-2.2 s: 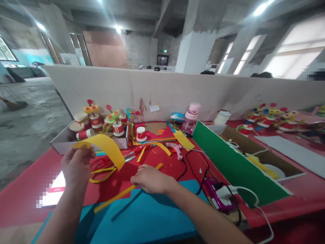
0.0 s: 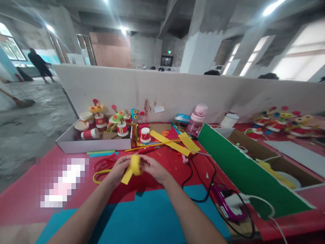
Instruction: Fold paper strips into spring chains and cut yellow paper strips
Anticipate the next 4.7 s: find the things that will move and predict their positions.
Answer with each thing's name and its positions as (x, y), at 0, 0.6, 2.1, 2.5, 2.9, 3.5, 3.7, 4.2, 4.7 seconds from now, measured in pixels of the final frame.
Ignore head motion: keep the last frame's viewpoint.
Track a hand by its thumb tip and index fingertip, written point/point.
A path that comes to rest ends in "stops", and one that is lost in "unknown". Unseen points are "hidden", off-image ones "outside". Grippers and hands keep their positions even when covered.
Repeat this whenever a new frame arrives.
long yellow paper strip: (135, 161) (150, 162) (159, 196) (161, 197) (161, 197) (160, 202) (160, 203) (160, 198) (160, 198)
left hand: (136, 160)/(135, 162) (147, 170)/(143, 176) (139, 159)/(139, 157) (136, 168)/(140, 166) (133, 167)/(136, 166) (134, 165)/(134, 166) (135, 164)/(135, 166) (135, 163)/(136, 157) (136, 164)/(134, 164)
right hand: (138, 164)/(134, 156) (152, 151)/(149, 156) (143, 159)/(144, 160) (139, 165)/(139, 167) (137, 169)/(136, 168) (133, 169)/(134, 170) (134, 169)/(134, 170) (136, 165)/(134, 166) (136, 165)/(134, 166)

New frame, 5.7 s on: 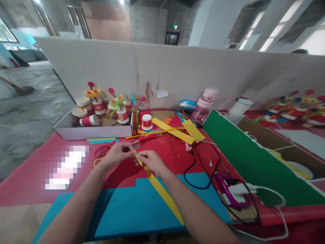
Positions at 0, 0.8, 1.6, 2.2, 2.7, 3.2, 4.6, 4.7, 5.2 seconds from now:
long yellow paper strip: (160, 188) (156, 191) (154, 182) (152, 176) (152, 167) (158, 143) (153, 152) stops
left hand: (136, 153)/(132, 154) (137, 152)/(134, 155) (136, 149)/(133, 151) (134, 146)/(132, 147) (128, 142)/(127, 143) (126, 139)/(125, 139) (132, 144)/(133, 142) (134, 145)/(135, 142) (137, 146)/(138, 147)
right hand: (135, 156)/(133, 159) (134, 156)/(133, 159) (135, 152)/(134, 156) (134, 153)/(131, 152) (135, 151)/(132, 146) (149, 138)/(149, 134) (141, 146)/(141, 148) stops

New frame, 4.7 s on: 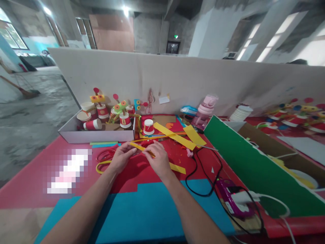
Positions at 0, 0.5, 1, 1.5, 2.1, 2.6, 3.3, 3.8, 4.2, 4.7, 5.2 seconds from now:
long yellow paper strip: (155, 157) (154, 159) (154, 160) (155, 160) (157, 165) (158, 166) (161, 163) (157, 157) (153, 140) (156, 144) (157, 141)
left hand: (137, 150)/(137, 146) (140, 151)/(140, 152) (139, 150)/(139, 153) (141, 151)/(140, 153) (135, 146)/(134, 149) (139, 152)/(139, 152) (134, 148)/(135, 147) unknown
right hand: (144, 151)/(144, 153) (142, 152)/(143, 155) (143, 151)/(146, 154) (143, 152)/(143, 152) (143, 153)/(142, 155) (143, 153)/(143, 155) (145, 155)/(144, 157) (143, 156)/(141, 157) (140, 153)/(138, 150) (144, 151)/(144, 154) (149, 146)/(150, 150)

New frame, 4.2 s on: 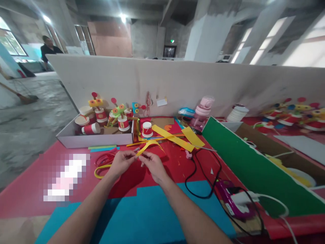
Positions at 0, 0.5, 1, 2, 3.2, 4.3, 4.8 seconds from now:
long yellow paper strip: (151, 142) (154, 146) (155, 144) (152, 148) (145, 153) (143, 158) (147, 162)
left hand: (138, 157)/(138, 159) (140, 158)/(139, 162) (135, 155)/(137, 157) (126, 152)/(126, 153) (128, 154)/(129, 156) (126, 158)/(128, 161) (131, 160)/(131, 164)
right hand: (139, 157)/(137, 153) (143, 154)/(142, 157) (148, 149)/(149, 153) (167, 145)/(166, 146) (149, 154)/(147, 156) (151, 156)/(149, 158) (144, 165)/(143, 158)

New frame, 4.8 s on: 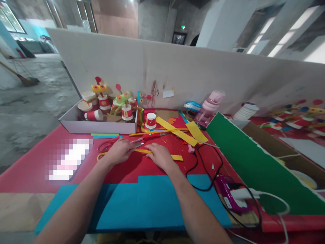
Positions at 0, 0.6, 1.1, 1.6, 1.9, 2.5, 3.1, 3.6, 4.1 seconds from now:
long yellow paper strip: (150, 152) (152, 152) (151, 152) (146, 151) (142, 140) (150, 140) (152, 139) (154, 142) (153, 143)
left hand: (134, 148)/(133, 153) (134, 149)/(136, 152) (136, 150)/(137, 154) (138, 152)/(141, 154) (142, 145)/(142, 148) (148, 150)/(147, 152) (150, 151)/(148, 154) (156, 148)/(155, 153) (154, 151)/(153, 154)
right hand: (147, 155)/(146, 148) (147, 151)/(146, 153) (145, 151)/(142, 153) (146, 149)/(143, 150) (156, 138)/(154, 141) (146, 144)/(142, 145) (151, 142)/(147, 143) (154, 143)/(150, 143) (153, 144)/(149, 145)

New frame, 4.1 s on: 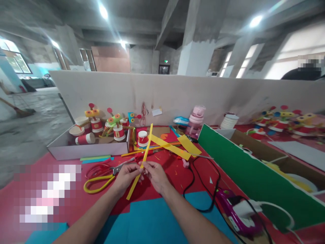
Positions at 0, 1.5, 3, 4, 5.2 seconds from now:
long yellow paper strip: (144, 161) (143, 167) (143, 168) (145, 169) (136, 169)
left hand: (145, 169)/(145, 173) (146, 171)/(142, 180) (145, 171)/(146, 179) (145, 171)/(148, 181) (126, 157)/(126, 149)
right hand: (144, 162)/(140, 164) (143, 164)/(143, 167) (144, 164)/(143, 164) (148, 160)/(147, 160) (142, 177)/(139, 162)

